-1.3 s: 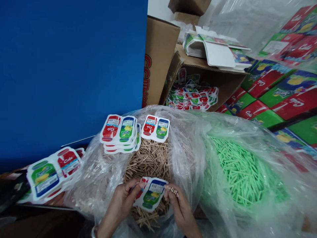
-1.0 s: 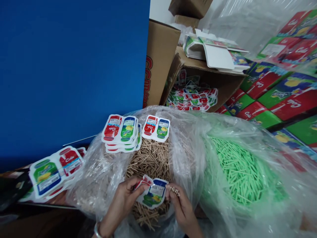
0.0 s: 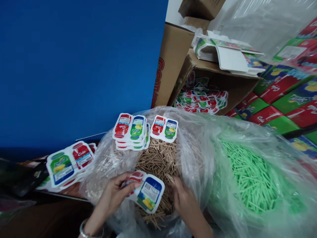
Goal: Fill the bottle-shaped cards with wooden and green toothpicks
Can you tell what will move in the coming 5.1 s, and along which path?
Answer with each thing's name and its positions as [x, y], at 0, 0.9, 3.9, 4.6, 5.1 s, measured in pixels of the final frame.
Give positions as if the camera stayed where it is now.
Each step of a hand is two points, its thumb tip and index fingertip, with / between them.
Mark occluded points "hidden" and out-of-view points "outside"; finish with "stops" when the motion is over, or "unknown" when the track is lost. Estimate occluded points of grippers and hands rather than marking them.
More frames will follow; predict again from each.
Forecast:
red and green bottle-shaped card: [144, 190] [164, 207] hidden hidden [149, 191]
bunch of green toothpicks: hidden hidden [290, 180] [230, 184] [183, 180]
left hand: [140, 183]/[139, 179] [160, 192]/[160, 196] unknown
right hand: [174, 187]/[166, 179] [169, 184]/[164, 172] [293, 179]/[277, 178] [238, 182]/[221, 175] [181, 183]/[173, 185]

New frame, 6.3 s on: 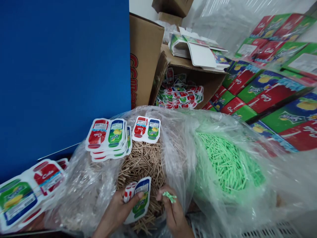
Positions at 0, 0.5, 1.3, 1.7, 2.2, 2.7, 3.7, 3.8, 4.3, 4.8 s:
red and green bottle-shaped card: [138, 199] [139, 200] [147, 195] [151, 196] [150, 197] [149, 208] [149, 194] [148, 194] [143, 194] [141, 197]
bunch of green toothpicks: [169, 196] [170, 196] [168, 182] [163, 181] [162, 179] [162, 180] [165, 184] [162, 183] [160, 186] [149, 193]
left hand: [145, 191]/[143, 197] [142, 193]/[140, 199] [144, 196]/[142, 203] [143, 197]/[144, 203] [147, 201]/[147, 203] [148, 217]/[147, 211] [145, 196]/[145, 198] [144, 196]/[146, 198] [147, 198]/[143, 199] [147, 205]/[147, 197]
right hand: [166, 199]/[159, 195] [166, 198]/[160, 195] [164, 184]/[158, 185] [159, 180]/[155, 183] [159, 175]/[157, 175] [159, 177]/[159, 174] [160, 186]/[154, 186] [158, 184]/[153, 183] [155, 190]/[146, 183] [158, 203]/[149, 192]

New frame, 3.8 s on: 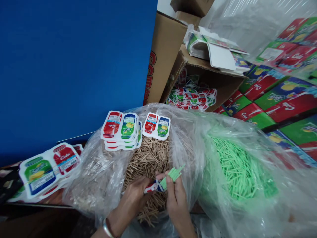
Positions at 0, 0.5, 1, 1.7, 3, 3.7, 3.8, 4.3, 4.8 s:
red and green bottle-shaped card: [154, 187] [150, 186] [149, 188] [136, 172] [118, 128] stops
red and green bottle-shaped card: [157, 126] [157, 126] [157, 126] [157, 126] [157, 127] [157, 122] [162, 118] [149, 176] [114, 180]
bunch of green toothpicks: [171, 177] [169, 180] [158, 185] hidden hidden hidden hidden hidden hidden
left hand: [151, 188]/[152, 191] [154, 190]/[150, 191] [155, 195]/[155, 188] [128, 172]/[132, 161] [155, 117]/[152, 115] [155, 111]/[152, 110] [158, 109]/[154, 114] [144, 171]/[142, 178] [107, 179]/[109, 181]
right hand: [168, 177]/[161, 176] [163, 183]/[155, 176] [166, 195]/[159, 184] [143, 173]/[140, 170] [133, 180]/[126, 177] [153, 191]/[146, 187] [164, 184]/[160, 176] [161, 177]/[155, 173] [157, 197]/[151, 194]

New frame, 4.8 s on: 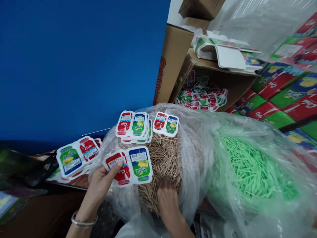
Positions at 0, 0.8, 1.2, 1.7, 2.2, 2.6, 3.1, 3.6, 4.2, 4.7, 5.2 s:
red and green bottle-shaped card: [129, 167] [127, 172] [163, 204] [164, 191] [146, 175] [153, 169] [156, 170] [156, 173] [156, 187] [158, 192] [157, 194]
bunch of wooden toothpicks: hidden hidden [162, 177] [162, 168] [176, 173] [180, 172] [182, 172] [182, 174] [185, 176] [185, 163] [172, 163]
left hand: [125, 163]/[125, 166] [118, 167]/[121, 169] [155, 188]/[158, 194] [155, 180]/[160, 183] [145, 170]/[142, 177] [150, 162]/[148, 172] [153, 162]/[151, 170] [153, 165]/[152, 174] [156, 174]/[151, 181] [157, 181]/[158, 183] [160, 180]/[161, 181]
right hand: [166, 189]/[160, 186] [173, 187]/[166, 185] [161, 177]/[156, 185] [164, 170]/[159, 173] [176, 174]/[168, 173] [180, 173]/[172, 173] [182, 173]/[174, 171] [182, 175]/[175, 172] [184, 177]/[177, 173] [187, 158]/[182, 158] [172, 160]/[165, 164]

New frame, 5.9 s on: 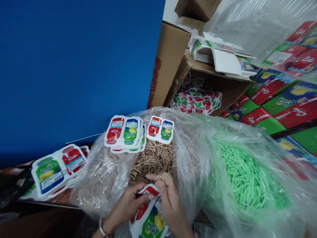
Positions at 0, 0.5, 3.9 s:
red and green bottle-shaped card: [149, 214] [150, 196] [237, 226]
left hand: [153, 195]/[154, 196] [148, 186]/[152, 200] [242, 231]/[239, 228]
right hand: [160, 180]/[151, 177] [161, 198]/[155, 176] [286, 176]/[262, 174]

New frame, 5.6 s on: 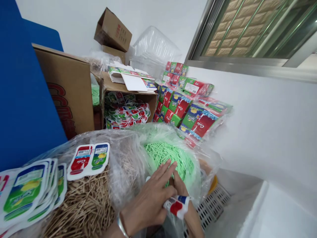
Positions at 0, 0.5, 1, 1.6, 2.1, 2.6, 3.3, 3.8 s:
red and green bottle-shaped card: [177, 206] [174, 202] outside outside outside outside outside outside
bunch of green toothpicks: [172, 173] [171, 177] [142, 205] [111, 226] [117, 225] [122, 209] [98, 231] hidden
left hand: [158, 203]/[174, 198] [156, 205]/[173, 201] [78, 228]/[75, 226] outside outside outside outside outside
right hand: [168, 179]/[164, 170] [164, 186]/[163, 171] [139, 205]/[130, 205] [109, 227]/[98, 233] [114, 228]/[104, 232] [119, 210]/[110, 216] [100, 233]/[90, 220] outside

